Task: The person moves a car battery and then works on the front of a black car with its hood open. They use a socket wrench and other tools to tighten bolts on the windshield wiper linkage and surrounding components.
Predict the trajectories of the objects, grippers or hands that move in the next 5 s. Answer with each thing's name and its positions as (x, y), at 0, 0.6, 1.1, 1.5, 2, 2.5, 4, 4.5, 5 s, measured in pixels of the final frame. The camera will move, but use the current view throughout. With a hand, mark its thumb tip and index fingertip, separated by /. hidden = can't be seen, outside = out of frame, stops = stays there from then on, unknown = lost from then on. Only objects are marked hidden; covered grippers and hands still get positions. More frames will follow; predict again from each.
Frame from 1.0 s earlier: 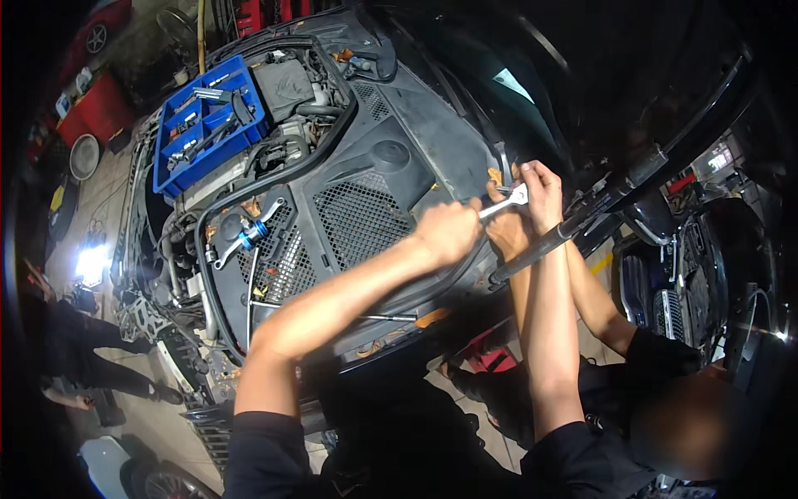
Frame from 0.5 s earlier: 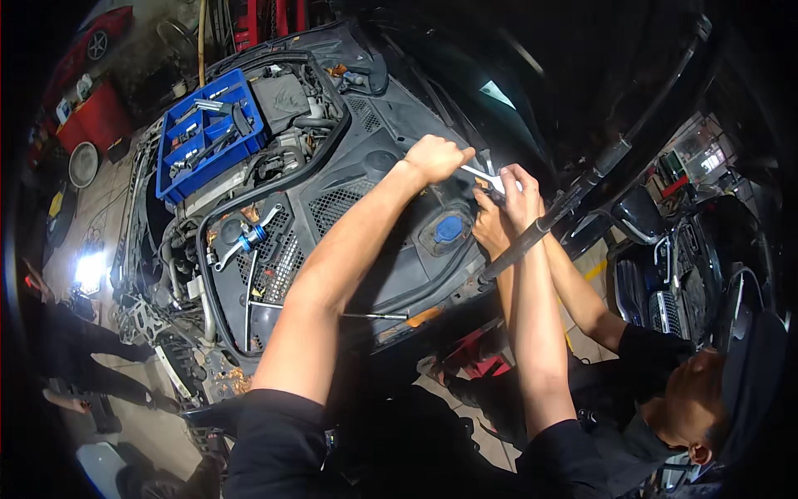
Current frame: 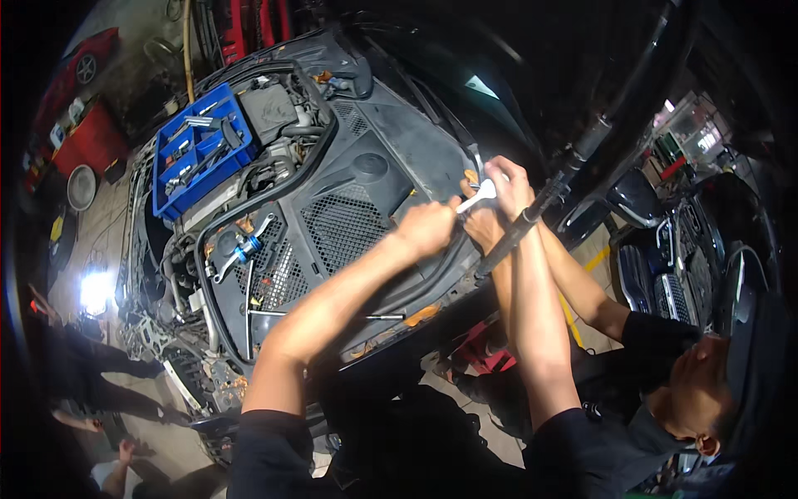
silver ratchet wrench with teal grip: (461, 208) (488, 226) (456, 191) (462, 192) (468, 219) (478, 191) (306, 254) (404, 227) (469, 193)
left hand: (456, 221)/(455, 208) (483, 247)/(483, 222) (443, 201)/(446, 186) (442, 203)/(450, 190) (499, 189)/(494, 212) (492, 174)/(482, 197) (345, 228)/(325, 224) (430, 216)/(436, 202) (493, 177)/(490, 181)
right hand: (490, 168)/(487, 175) (493, 166)/(488, 173) (487, 168)/(484, 173) (488, 168)/(483, 175) (504, 154)/(484, 165) (531, 149)/(497, 160) (497, 184)/(509, 187) (564, 202)/(557, 209) (526, 199)/(523, 201)

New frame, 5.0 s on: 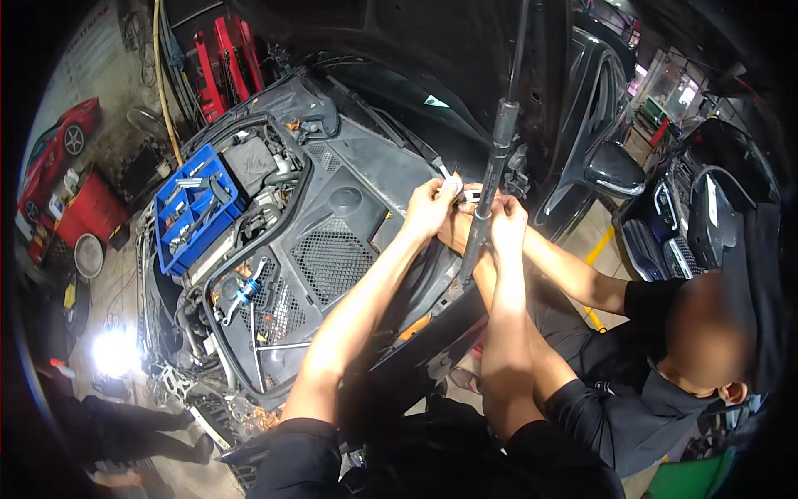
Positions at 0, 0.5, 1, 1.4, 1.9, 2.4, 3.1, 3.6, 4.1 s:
silver ratchet wrench with teal grip: (435, 206) (429, 199) (432, 197) (422, 188) (438, 210) (424, 201) (440, 194) (408, 158) (436, 196)
left hand: (454, 185)/(453, 189) (460, 193)/(453, 186) (459, 194)/(441, 194) (450, 204)/(451, 190) (463, 200)/(452, 198) (457, 204)/(452, 193) (463, 204)/(462, 191) (443, 197)/(455, 190) (456, 208)/(451, 198)
right hand: (492, 198)/(491, 201) (489, 242)/(490, 246) (419, 321)/(426, 319) (416, 312)/(422, 313) stops

